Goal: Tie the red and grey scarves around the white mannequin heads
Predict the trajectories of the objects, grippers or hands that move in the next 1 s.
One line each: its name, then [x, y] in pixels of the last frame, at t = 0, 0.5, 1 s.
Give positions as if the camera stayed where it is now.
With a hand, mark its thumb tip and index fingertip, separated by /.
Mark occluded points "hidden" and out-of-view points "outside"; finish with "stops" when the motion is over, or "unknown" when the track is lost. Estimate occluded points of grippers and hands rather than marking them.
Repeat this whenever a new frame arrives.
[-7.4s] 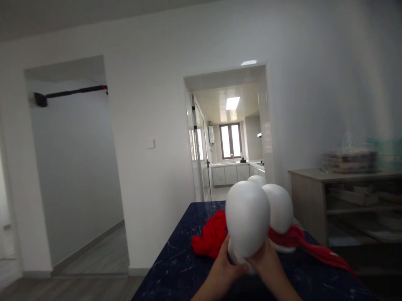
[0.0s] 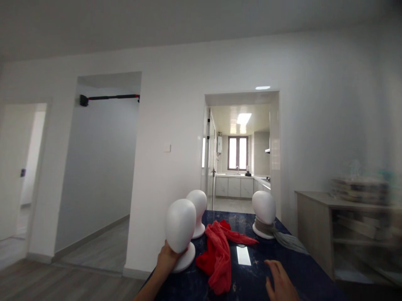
left hand: [183, 247]/[174, 238] [185, 250]/[178, 240] outside/[240, 292]

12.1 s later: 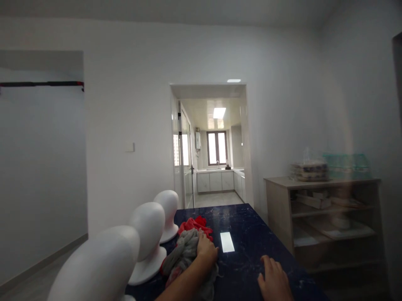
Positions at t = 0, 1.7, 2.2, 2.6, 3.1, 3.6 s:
white mannequin head: [95, 269] hidden hidden hidden [229, 248] [229, 249]

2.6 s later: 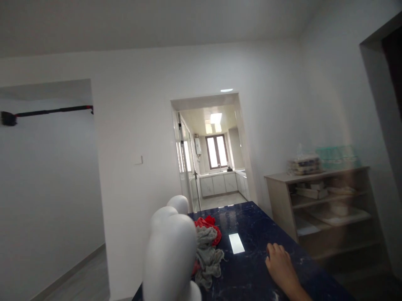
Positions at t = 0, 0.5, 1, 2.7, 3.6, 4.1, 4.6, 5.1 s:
grey scarf: [208, 253] [208, 253] [208, 253] [206, 252] [202, 265] [200, 264] [196, 277] [190, 282]
right hand: [272, 256]/[268, 253] [273, 256]/[269, 250] [273, 256]/[269, 253] [272, 256]/[269, 253] [275, 249]/[272, 247] outside/[195, 296] [214, 272]/[215, 273] [209, 280]/[209, 274]

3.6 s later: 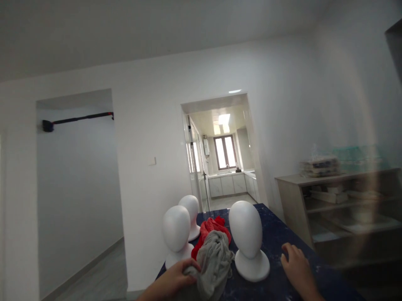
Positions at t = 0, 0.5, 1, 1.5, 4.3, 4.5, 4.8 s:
grey scarf: [214, 263] [211, 261] [206, 274] [201, 278] [201, 224] [224, 198] [242, 182]
left hand: [193, 281]/[201, 271] outside/[211, 296] [193, 285]/[199, 277] [186, 265]/[192, 255] [198, 137]/[209, 136] [177, 133]/[182, 133] [169, 137]/[173, 130]
right hand: [287, 253]/[284, 250] outside/[208, 291] [225, 270]/[226, 271] [221, 277]/[221, 272] [199, 223]/[201, 219] [224, 169]/[229, 179] [237, 150]/[240, 157]

